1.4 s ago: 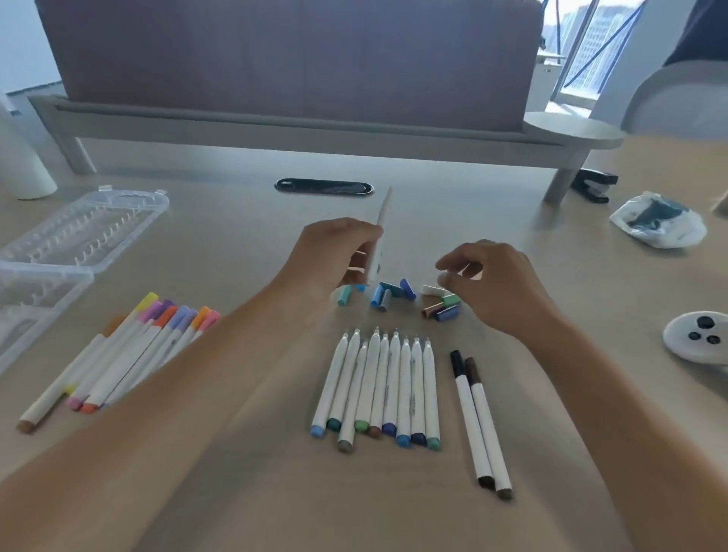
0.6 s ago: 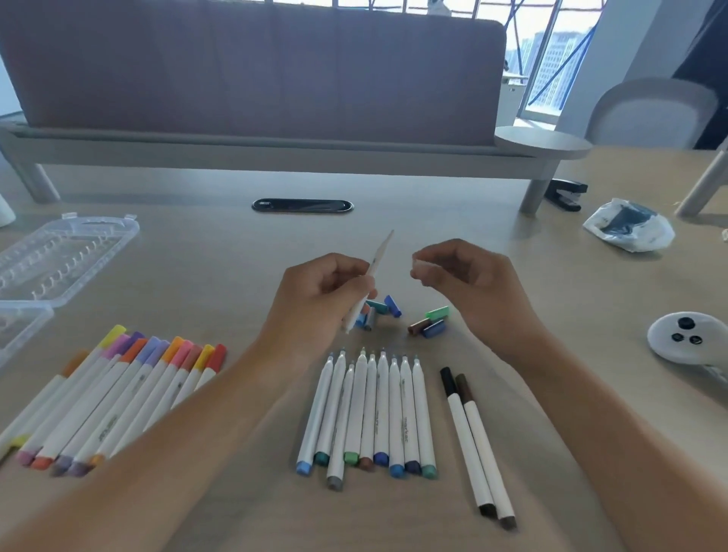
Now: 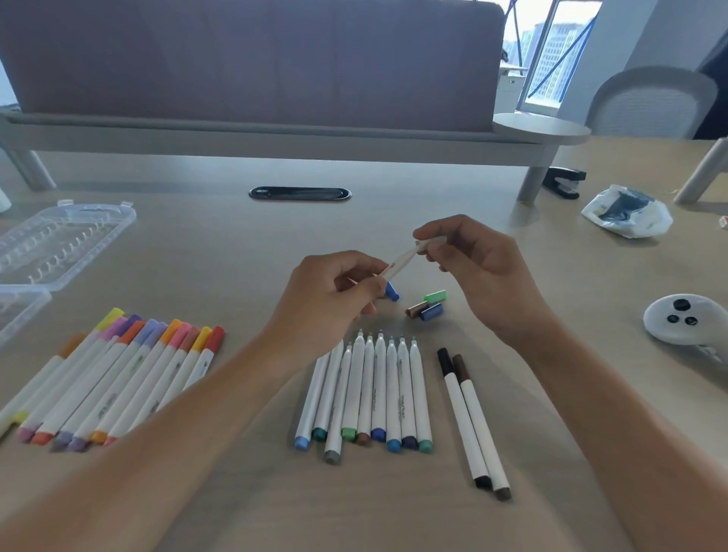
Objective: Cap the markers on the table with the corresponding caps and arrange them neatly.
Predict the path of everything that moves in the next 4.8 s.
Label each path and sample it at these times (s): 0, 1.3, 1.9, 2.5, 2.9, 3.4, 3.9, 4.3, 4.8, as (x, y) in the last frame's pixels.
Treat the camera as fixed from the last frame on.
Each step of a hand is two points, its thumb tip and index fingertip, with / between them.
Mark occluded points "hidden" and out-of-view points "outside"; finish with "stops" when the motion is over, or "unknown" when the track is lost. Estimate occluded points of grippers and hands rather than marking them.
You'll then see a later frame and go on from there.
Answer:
white marker with white end: (392, 270) (429, 294) (497, 436) (497, 443) stops
white marker cap: (432, 242) (426, 232) (449, 305) (471, 374) stops
white marker with navy end: (406, 394) (406, 394) (406, 394) (414, 431) (410, 460) (405, 449) (381, 285) (368, 242) (376, 267)
left hand: (377, 280)/(389, 276) (407, 280)/(419, 288) (395, 417)/(408, 400) (424, 489)/(415, 459) (449, 475)/(408, 456) (416, 474)/(401, 472) (380, 299)/(388, 302) (365, 252)/(370, 253) (374, 277)/(379, 268)
right hand: (438, 244)/(419, 236) (430, 236)/(420, 226) (474, 360)/(479, 349) (508, 387)/(499, 393) (513, 387)/(507, 399) (516, 387)/(511, 403) (470, 321)/(467, 325) (429, 308)/(442, 301) (426, 302)/(438, 294)

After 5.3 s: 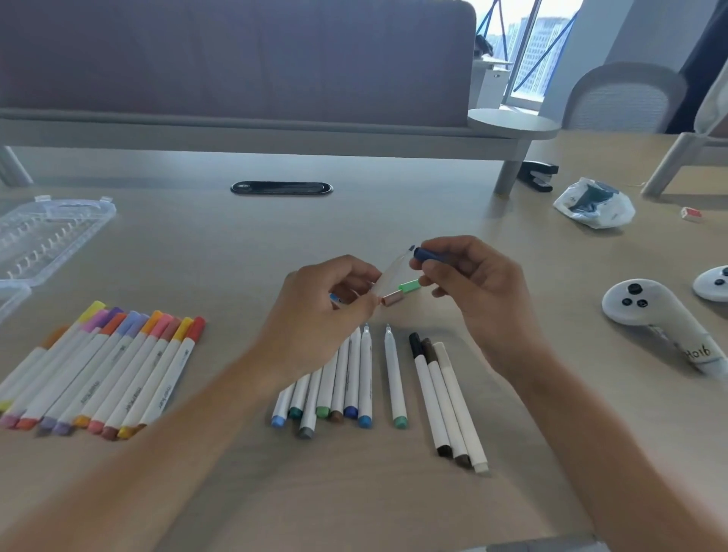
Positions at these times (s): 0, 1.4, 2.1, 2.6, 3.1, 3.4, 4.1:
white marker with navy end: (386, 279) (410, 314) (468, 398) (438, 411) stops
navy marker cap: (429, 255) (404, 256) (415, 318) (422, 354) stops
white marker with royal blue end: (353, 372) (353, 372) (353, 372) (374, 341) (389, 291) (356, 265) (327, 256)
left hand: (374, 296)/(384, 284) (403, 322)/(416, 301) (358, 358)/(352, 358) (370, 349)/(354, 368) (387, 292)/(393, 307) (350, 265)/(367, 279) (322, 259)/(329, 266)
right hand: (433, 267)/(425, 250) (409, 270)/(400, 241) (458, 330)/(455, 316) (483, 337)/(470, 342) (455, 352)/(444, 355) (428, 329)/(420, 335) (365, 289)/(357, 267)

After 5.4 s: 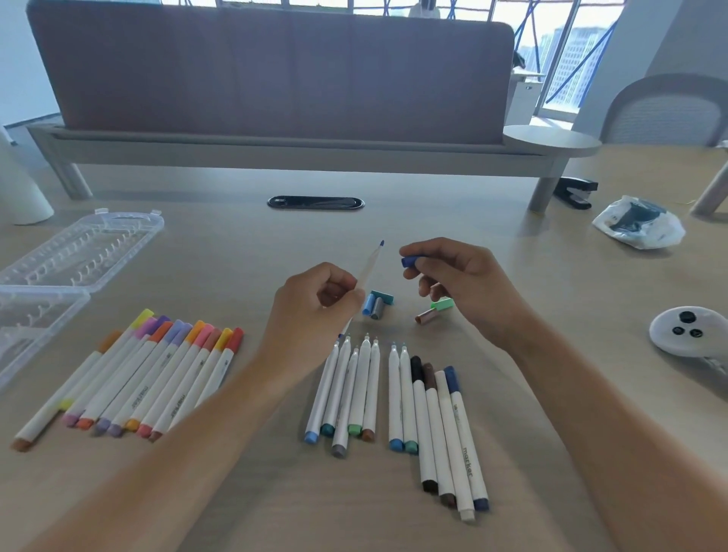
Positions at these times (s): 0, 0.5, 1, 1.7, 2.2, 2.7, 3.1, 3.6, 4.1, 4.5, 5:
white marker with royal blue end: (362, 285) (377, 293) (374, 301) (384, 303) (472, 393) (477, 433) stops
royal blue marker cap: (411, 262) (409, 259) (407, 265) (399, 252) (460, 332) hidden hidden hidden hidden hidden (462, 377)
white marker with gray end: (347, 403) (347, 403) (347, 403) (347, 403) (347, 403) (347, 403) (347, 403) (351, 425) (340, 465) (330, 433) (335, 299)
left hand: (359, 288)/(358, 287) (363, 296)/(369, 291) (364, 298)/(382, 292) (375, 305)/(383, 296) (386, 344)/(390, 337) (330, 389)/(345, 383) (334, 458)/(333, 400) (368, 481)/(357, 416) (364, 473)/(332, 449) (337, 469)/(326, 472) (330, 298)/(341, 305)
right hand: (427, 263)/(405, 256) (425, 258)/(409, 254) (420, 259)/(401, 248) (408, 255)/(400, 243) (458, 323)/(452, 324) (467, 365)/(465, 357) (465, 380)/(466, 375) (469, 376)/(471, 384) (475, 378)/(475, 388) (479, 377)/(473, 379) (387, 313)/(390, 288)

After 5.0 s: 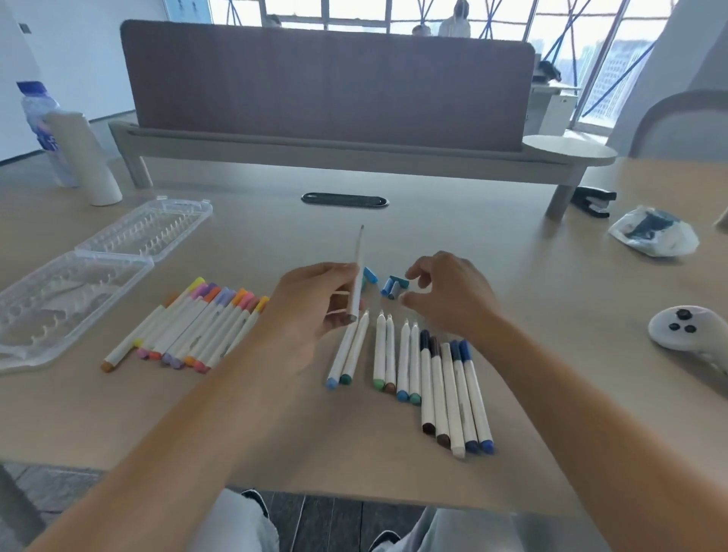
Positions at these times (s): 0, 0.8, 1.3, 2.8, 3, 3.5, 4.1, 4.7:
white marker with gray end: (357, 274) (370, 266) (387, 272) (405, 294) (428, 331) (491, 395) (480, 401) (462, 398)
gray marker cap: (395, 290) (406, 252) (415, 247) (412, 246) (423, 285) hidden hidden hidden
white marker with dark teal end: (356, 348) (356, 348) (356, 348) (356, 348) (356, 348) (359, 344) (369, 336) (377, 283)
left hand: (354, 270)/(363, 277) (365, 263)/(374, 252) (374, 275)/(387, 265) (379, 283)/(392, 280) (354, 299)/(366, 296) (370, 351)/(357, 344) (372, 337)/(357, 344) (377, 280)/(379, 296)
right hand: (402, 292)/(406, 272) (420, 256)/(402, 240) (428, 247)/(408, 236) (417, 251)/(410, 241) (420, 281)/(419, 281) (486, 346)/(491, 347) (477, 352)/(481, 347) (465, 337)/(472, 327)

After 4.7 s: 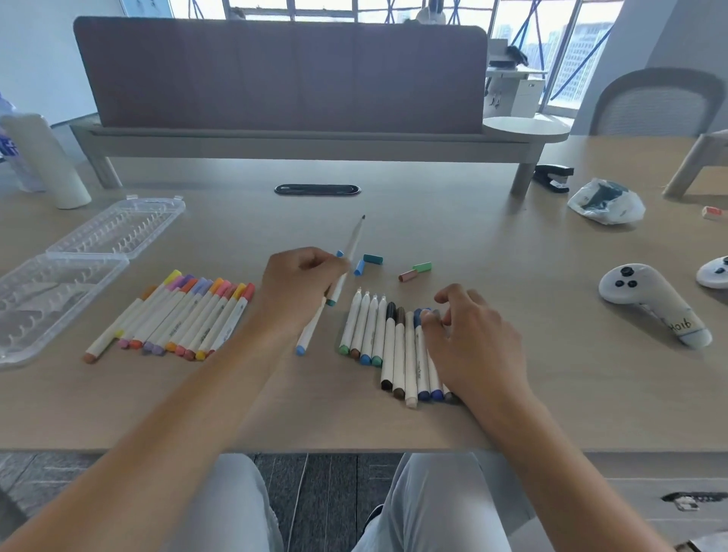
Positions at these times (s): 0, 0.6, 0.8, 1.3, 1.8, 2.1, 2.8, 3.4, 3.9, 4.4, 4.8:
white marker with dark teal end: (346, 261) (343, 228) (336, 231) (345, 241) (358, 252) (354, 254) (387, 270) (441, 355) stops
dark teal marker cap: (373, 259) (373, 259) (367, 255) (381, 221) (374, 210) (365, 214) (389, 228) hidden hidden hidden (426, 315)
white marker with light blue end: (311, 324) (311, 324) (311, 324) (311, 324) (311, 324) (311, 324) (311, 324) (317, 309) (318, 300) (326, 246) (322, 220)
left hand: (345, 258)/(349, 273) (339, 231)/(346, 233) (331, 235)/(338, 231) (343, 245)/(350, 230) (357, 255)/(365, 240) (355, 258)/(362, 245) (329, 239)/(336, 233) (320, 309)/(317, 294) (314, 299)/(314, 290) (326, 242)/(332, 237) (319, 217)/(327, 212)
right hand: (431, 306)/(438, 297) (386, 253)/(384, 241) (372, 254)/(369, 250) (390, 211)/(376, 208) (385, 203)/(375, 196) (368, 215)/(363, 202) (391, 216)/(383, 214) (428, 304)/(424, 305) (420, 299)/(425, 300) (389, 267)/(393, 256) (352, 269)/(364, 248)

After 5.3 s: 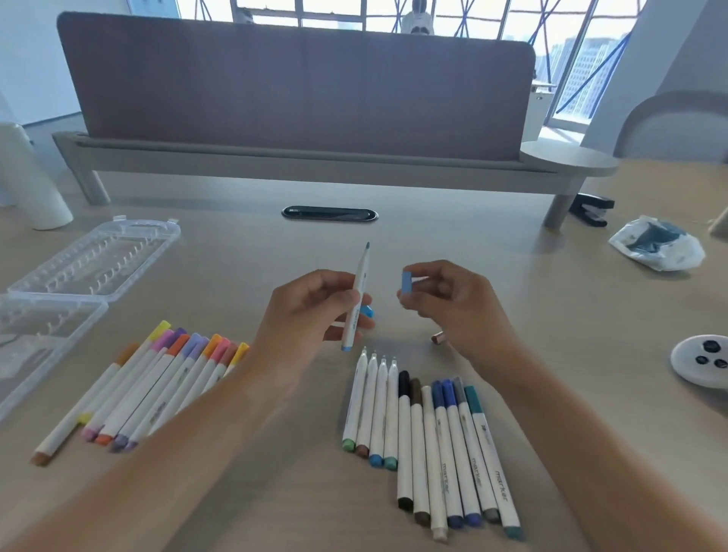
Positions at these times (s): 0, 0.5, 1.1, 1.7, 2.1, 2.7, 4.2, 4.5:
white marker with light blue end: (357, 297) (375, 331) (364, 330) (397, 319) (492, 413) (495, 429) (457, 431) (457, 431)
light blue marker cap: (406, 283) (411, 267) (391, 282) (408, 266) (485, 353) (485, 394) (440, 375) (440, 375)
white marker with light green end: (356, 401) (356, 401) (356, 401) (356, 401) (356, 401) (355, 383) (425, 264) (420, 274)
left hand: (352, 296)/(362, 289) (373, 326)/(384, 310) (368, 325)/(374, 309) (377, 321)/(383, 321) (359, 386)/(357, 372) (357, 385)/(351, 367) (422, 266)/(424, 261) (416, 279)/(422, 273)
right hand: (405, 295)/(407, 272) (412, 279)/(409, 252) (394, 296)/(393, 267) (407, 278)/(405, 249) (480, 364)/(477, 342) (501, 409)/(500, 384) (450, 312)/(474, 325) (443, 316)/(461, 316)

